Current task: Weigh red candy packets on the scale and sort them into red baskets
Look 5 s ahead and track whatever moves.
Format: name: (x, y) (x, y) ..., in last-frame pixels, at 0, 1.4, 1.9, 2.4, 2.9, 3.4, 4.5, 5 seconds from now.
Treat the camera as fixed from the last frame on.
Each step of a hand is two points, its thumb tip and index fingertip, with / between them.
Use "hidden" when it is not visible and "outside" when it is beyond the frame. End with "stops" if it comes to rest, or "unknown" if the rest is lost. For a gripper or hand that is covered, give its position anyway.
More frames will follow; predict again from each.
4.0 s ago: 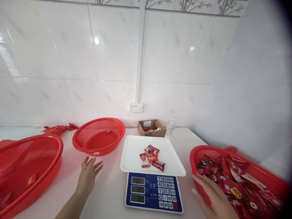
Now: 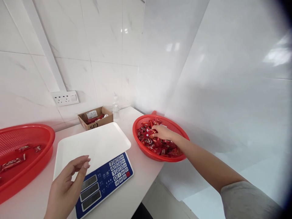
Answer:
red and yellow snack packet: (150, 133) (88, 152) stops
bunch of three small red candy packets: hidden hidden hidden hidden hidden (149, 136) (86, 159) (77, 164)
right hand: (154, 135)/(151, 132) (154, 133)/(151, 126) (160, 144)/(161, 132) unknown

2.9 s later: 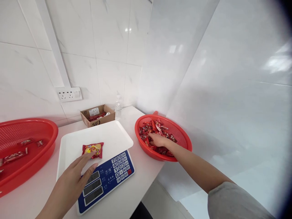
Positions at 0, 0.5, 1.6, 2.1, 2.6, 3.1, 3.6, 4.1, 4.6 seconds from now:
red and yellow snack packet: (93, 150) (93, 150) (93, 150) (93, 150) (93, 150) (93, 150) (93, 150) (85, 147) (94, 147)
bunch of three small red candy packets: hidden (153, 135) (93, 154) (86, 158) (86, 158) (86, 158) (86, 158) (90, 154) (108, 146)
dark red Coco candy packet: hidden hidden hidden hidden hidden (121, 137) (117, 140) (114, 142) (111, 144)
left hand: (93, 164)/(93, 152) (96, 169)/(95, 154) (100, 170)/(99, 155) (98, 170)/(98, 156) (98, 171)/(98, 156) (98, 171)/(98, 156) (96, 170)/(97, 158) (87, 165)/(81, 148) (97, 168)/(95, 153)
right hand: (150, 145)/(147, 140) (152, 129)/(151, 129) (108, 151)/(104, 141) (143, 133)/(140, 130) (150, 139)/(149, 141) (117, 129)/(115, 130) (98, 154)/(97, 146) (87, 159)/(78, 151) (112, 145)/(108, 141)

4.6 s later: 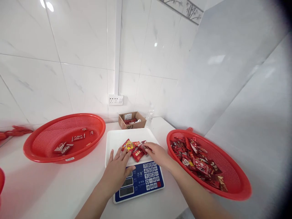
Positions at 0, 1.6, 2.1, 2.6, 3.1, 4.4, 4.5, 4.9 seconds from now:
dark red Coco candy packet: (144, 148) (144, 149) (144, 149) (144, 149) (144, 149) (181, 157) (180, 157) (180, 163)
right hand: (146, 149)/(142, 144) (184, 160)/(177, 157) (184, 152)/(182, 154) (179, 149)/(177, 149) (177, 153)/(173, 147) (186, 159)/(182, 153) (186, 159)/(182, 153) (184, 167)/(179, 159)

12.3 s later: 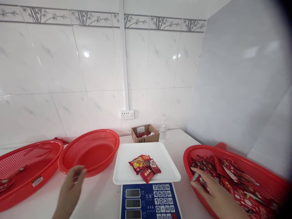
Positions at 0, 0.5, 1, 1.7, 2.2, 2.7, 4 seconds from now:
red and yellow snack packet: (139, 164) (140, 162) (103, 144) (92, 159) (92, 159) (92, 159) hidden
bunch of three small red candy packets: (150, 168) (150, 168) (150, 168) (156, 166) (131, 145) (91, 160) (91, 160)
slim red candy packet: (200, 180) (190, 174) (190, 176) (190, 176) (190, 177) (189, 171) (136, 162)
left hand: (87, 172)/(83, 168) (141, 170)/(141, 158) (113, 148)/(109, 139) (162, 169)/(156, 162) (131, 146)/(131, 146) (108, 166)/(106, 155) (108, 182)/(108, 172)
right hand: (193, 179)/(191, 169) (187, 173)/(184, 166) (187, 174)/(184, 167) (186, 175)/(184, 167) (186, 176)/(185, 168) (183, 170)/(184, 161) (132, 173)/(134, 158)

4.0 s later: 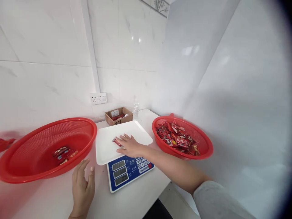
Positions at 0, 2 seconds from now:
left hand: (92, 168)/(89, 160) (95, 167)/(95, 162)

